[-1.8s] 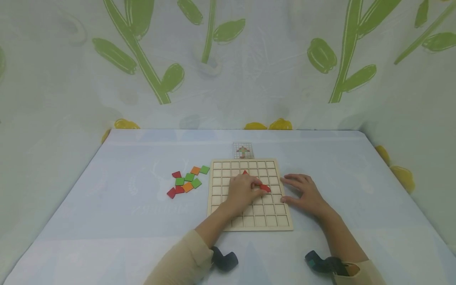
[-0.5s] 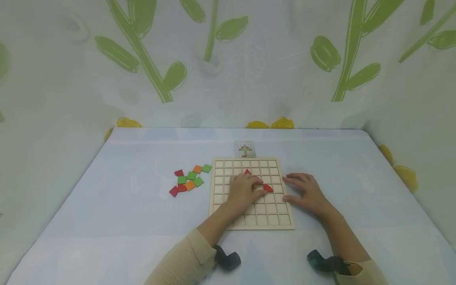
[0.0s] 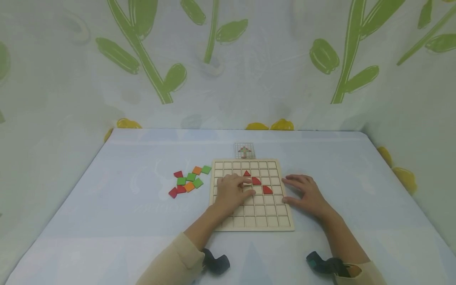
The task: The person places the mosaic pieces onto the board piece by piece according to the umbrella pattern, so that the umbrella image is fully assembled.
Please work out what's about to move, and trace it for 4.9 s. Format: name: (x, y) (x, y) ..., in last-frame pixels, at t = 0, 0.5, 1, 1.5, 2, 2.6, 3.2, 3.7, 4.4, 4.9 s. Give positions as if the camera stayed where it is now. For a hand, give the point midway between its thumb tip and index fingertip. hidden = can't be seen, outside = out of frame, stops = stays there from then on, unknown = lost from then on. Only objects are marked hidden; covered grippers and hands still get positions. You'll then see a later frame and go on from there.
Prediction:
red quarter-circle tile: (178, 174) (178, 174) (178, 174) (178, 174) (178, 174) (178, 174) (178, 174) (182, 173) (184, 170) (189, 169)
left hand: (253, 188) (242, 186) (231, 182) (217, 175) (203, 171) (184, 170) (174, 174) (179, 172) (184, 171) (191, 169)

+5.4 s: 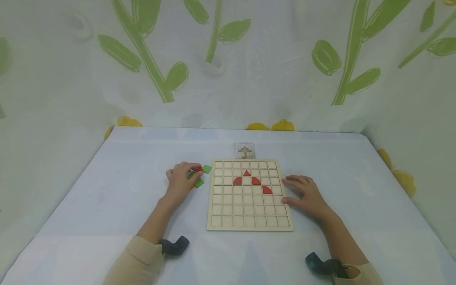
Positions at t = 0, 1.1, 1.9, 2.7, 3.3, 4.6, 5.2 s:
red quarter-circle tile: (197, 169) (224, 183) (228, 189) stops
left hand: (200, 170) (227, 185) (231, 191) (217, 194) (199, 194) (169, 197) (179, 199)

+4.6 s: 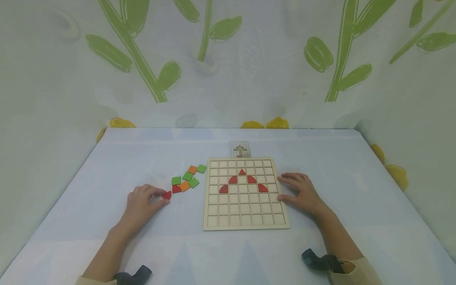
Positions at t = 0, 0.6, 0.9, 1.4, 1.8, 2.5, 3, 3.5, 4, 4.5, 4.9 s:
red quarter-circle tile: (167, 196) (175, 196) (183, 196) (197, 197) (205, 197) (222, 200) (236, 203) (244, 207) stops
left hand: (164, 199) (174, 201) (182, 200) (195, 201) (204, 200) (222, 203) (235, 207) (244, 210) (244, 210) (240, 209) (227, 209)

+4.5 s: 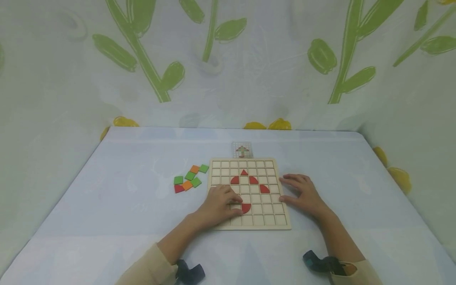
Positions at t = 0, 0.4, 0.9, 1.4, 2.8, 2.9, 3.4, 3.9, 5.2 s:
red quarter-circle tile: (179, 188) (179, 188) (179, 188) hidden (179, 193) (180, 192) (184, 195) (189, 197) (210, 203)
left hand: (242, 209) (229, 209) (215, 206) (196, 200) (175, 195) (176, 194) (183, 197) (189, 201) (212, 206)

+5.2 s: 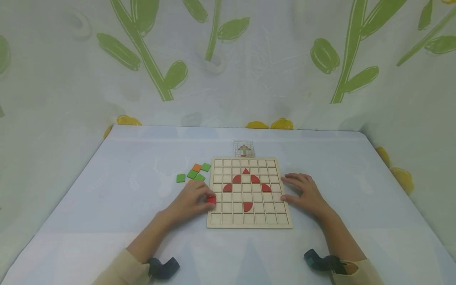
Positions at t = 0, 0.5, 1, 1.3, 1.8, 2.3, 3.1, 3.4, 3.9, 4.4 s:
red quarter-circle tile: (212, 201) (224, 203) (233, 206) (236, 206) stops
left hand: (214, 204) (226, 206) (236, 209) (239, 209) (242, 209) (238, 208) (237, 206) (232, 202) (218, 187) (205, 174)

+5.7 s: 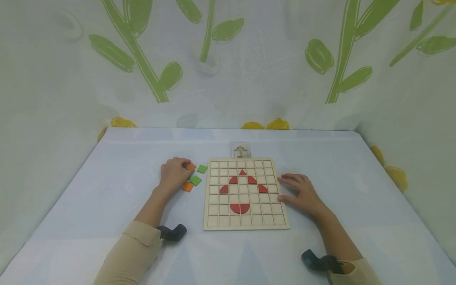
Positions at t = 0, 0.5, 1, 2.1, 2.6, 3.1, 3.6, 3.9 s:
orange square tile: (191, 167) (194, 165) (201, 166) (234, 177) (243, 186) stops
left hand: (190, 166) (193, 165) (202, 165) (237, 177) (244, 186) (245, 189) (244, 201) (244, 208)

